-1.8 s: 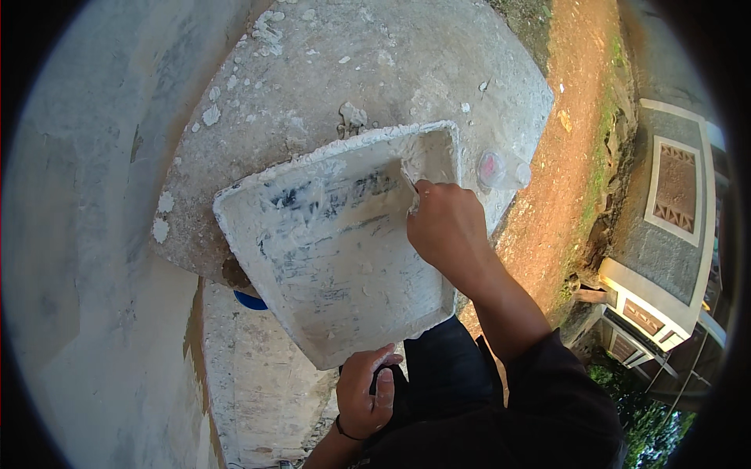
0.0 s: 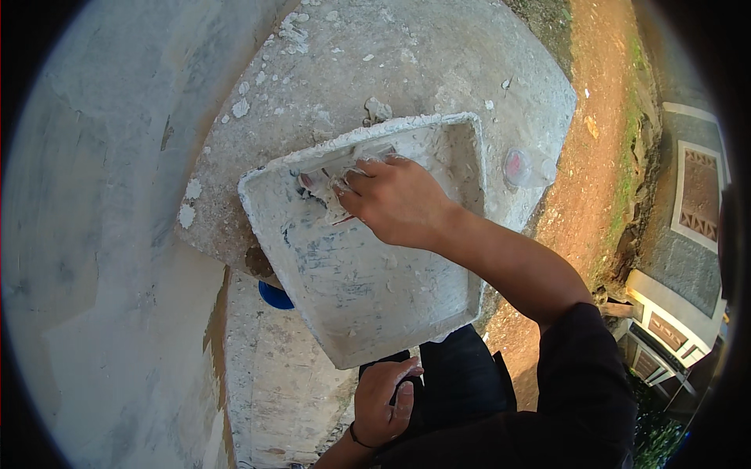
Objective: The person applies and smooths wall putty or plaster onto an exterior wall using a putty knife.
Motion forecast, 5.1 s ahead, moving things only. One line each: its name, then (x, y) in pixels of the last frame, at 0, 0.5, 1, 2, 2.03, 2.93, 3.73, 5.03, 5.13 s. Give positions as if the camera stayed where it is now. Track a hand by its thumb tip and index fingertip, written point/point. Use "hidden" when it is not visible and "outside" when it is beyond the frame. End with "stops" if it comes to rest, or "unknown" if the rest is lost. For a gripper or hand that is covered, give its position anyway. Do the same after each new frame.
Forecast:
wide red putty knife coated in plaster: (340, 184) (355, 177) (383, 171) (374, 197) (365, 204) (309, 234) (336, 263) outside outside
left hand: (410, 382)/(411, 360) (413, 386)/(415, 365) (398, 364)/(400, 337) (281, 367)/(277, 333) (277, 369)/(273, 334) (262, 381)/(260, 352) (282, 415)/(274, 381) unknown
right hand: (366, 209)/(351, 194) (376, 204)/(370, 191) (404, 203)/(396, 187) (401, 218)/(396, 207) (395, 222)/(391, 209) (313, 237)/(325, 226) (365, 252)/(345, 236) outside outside

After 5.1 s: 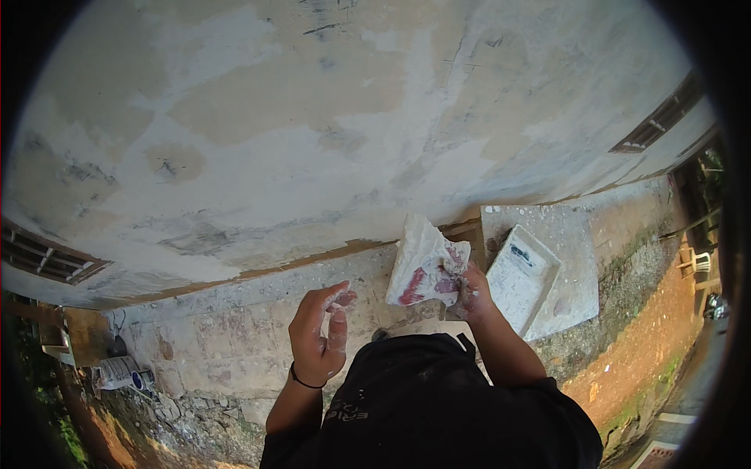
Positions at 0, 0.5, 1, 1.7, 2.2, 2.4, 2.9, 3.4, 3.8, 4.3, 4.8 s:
wide red putty knife coated in plaster: (426, 266) (356, 271) (271, 283) (307, 246) (239, 249) (262, 250) (302, 232) (331, 243) (270, 240) (262, 249) (338, 238)
left hand: (340, 309)/(344, 285) (283, 316)/(281, 293) (188, 307)/(193, 289) (255, 286)/(263, 277) (221, 287)/(239, 271) (229, 290)/(249, 277) (255, 292)/(274, 285) (255, 277)/(275, 264) (228, 281)/(247, 266) (228, 282)/(246, 267) (240, 284)/(260, 272)
right hand: (453, 267)/(441, 254) (375, 265)/(364, 259) (284, 288)/(283, 275) (297, 264)/(303, 254) (232, 267)/(237, 254) (264, 266)/(265, 253) (307, 238)/(309, 233) (325, 257)/(331, 249) (258, 254)/(265, 244) (267, 261)/(268, 250) (331, 252)/(334, 244)

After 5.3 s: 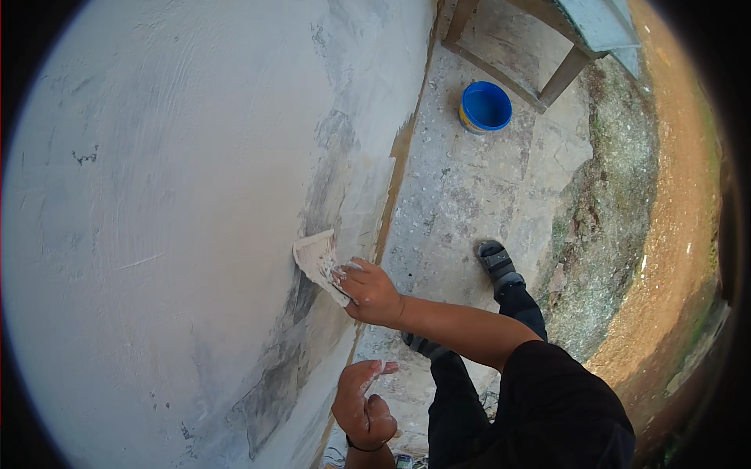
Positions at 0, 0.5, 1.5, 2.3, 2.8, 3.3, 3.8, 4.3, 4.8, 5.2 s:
wide red putty knife coated in plaster: (320, 263) (362, 143) (344, 254) (329, 236) (322, 320) (361, 179) (324, 267) (323, 361) (316, 375) (301, 338)
left hand: (375, 406)/(372, 363) (414, 365)/(414, 312) (385, 409)/(389, 371) (386, 438)/(380, 409) (341, 452)/(326, 435) (385, 419)/(374, 388) (376, 438)/(363, 412) (349, 462)/(342, 445) (349, 462)/(335, 445) (353, 457)/(345, 438)
right hand: (347, 297)/(331, 279) (378, 149)/(368, 143) (373, 266)/(358, 258) (344, 266)/(334, 254) (350, 322)/(332, 320) (385, 177)/(383, 168) (337, 293)/(329, 284) (340, 374)/(330, 370) (338, 378)/(327, 377) (320, 326)/(317, 327)

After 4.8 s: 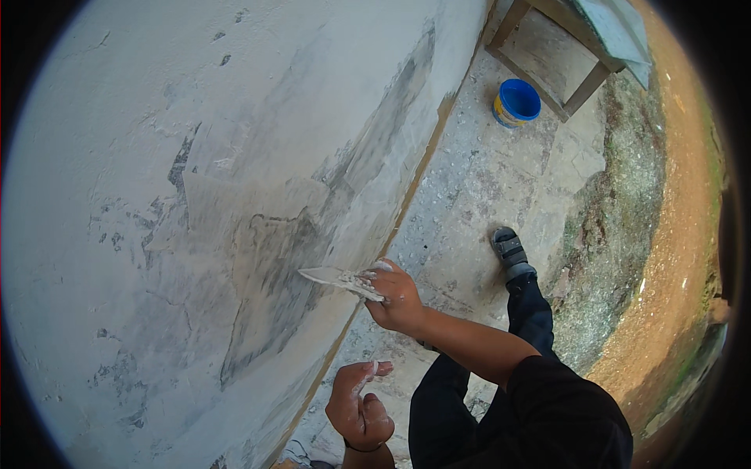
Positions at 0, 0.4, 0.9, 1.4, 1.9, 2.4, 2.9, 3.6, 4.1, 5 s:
wide red putty knife coated in plaster: (341, 280) (337, 227) (399, 180) (347, 257) (323, 310) (345, 270) (385, 243) (339, 303) (391, 241) (356, 239)
left hand: (371, 403)/(365, 361) (377, 396)/(379, 354) (410, 376)/(409, 331) (372, 426)/(378, 396) (356, 424)/(359, 395) (360, 418)/(369, 388) (349, 422)/(359, 393) (339, 429)/(343, 404) (334, 427)/(336, 398) (340, 419)/(342, 389)
right hand: (366, 292)/(357, 281) (362, 218)/(362, 211) (416, 196)/(416, 183) (341, 288)/(341, 272) (337, 340)/(325, 322) (363, 273)/(354, 267) (394, 264)/(389, 254) (358, 305)/(348, 302) (404, 258)/(399, 249) (377, 241)/(374, 236)

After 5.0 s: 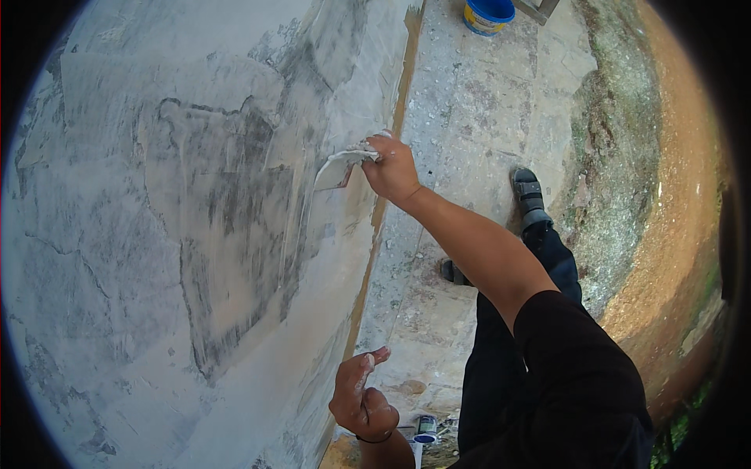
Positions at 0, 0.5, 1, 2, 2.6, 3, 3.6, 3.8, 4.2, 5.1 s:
wide red putty knife coated in plaster: (340, 166) (350, 165) (339, 251) (454, 184) (359, 184) (399, 224) (614, 117) hidden hidden hidden
left hand: (372, 391)/(362, 353) (372, 391)/(359, 349) (387, 380)/(384, 335) (428, 362)/(425, 310) (447, 353)/(440, 303) (481, 335)/(471, 281) (678, 310)/(685, 206) unknown
right hand: (366, 163)/(361, 157) (367, 191)/(362, 180) (358, 253)/(350, 245) (471, 190)/(471, 185) (359, 202)/(365, 203) (417, 238)/(410, 230) (638, 132)/(619, 126) unknown

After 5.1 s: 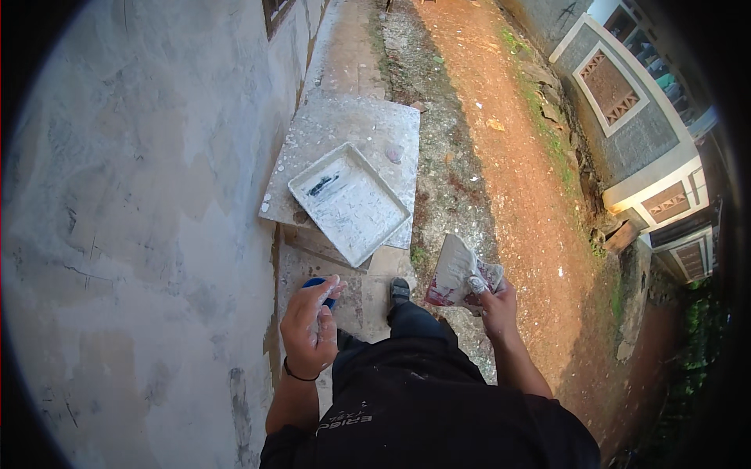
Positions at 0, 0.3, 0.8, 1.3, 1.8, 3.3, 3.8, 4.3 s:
wide red putty knife coated in plaster: (462, 277) (380, 198) (330, 179) (338, 184) (341, 187) (338, 185) (337, 170) (352, 173)
left hand: (319, 309)/(327, 282) (294, 303)/(289, 281) (335, 215)/(331, 208) (347, 221)/(345, 213) (348, 218)/(347, 212) (313, 201)/(310, 190) (315, 210)/(313, 201) (313, 214)/(312, 204)
right hand: (474, 286)/(471, 274) (399, 203)/(390, 196) (343, 185)/(337, 184) (351, 185)/(343, 184) (353, 186)/(348, 187) (348, 186)/(349, 188) (347, 174)/(348, 176) (362, 180)/(361, 180)

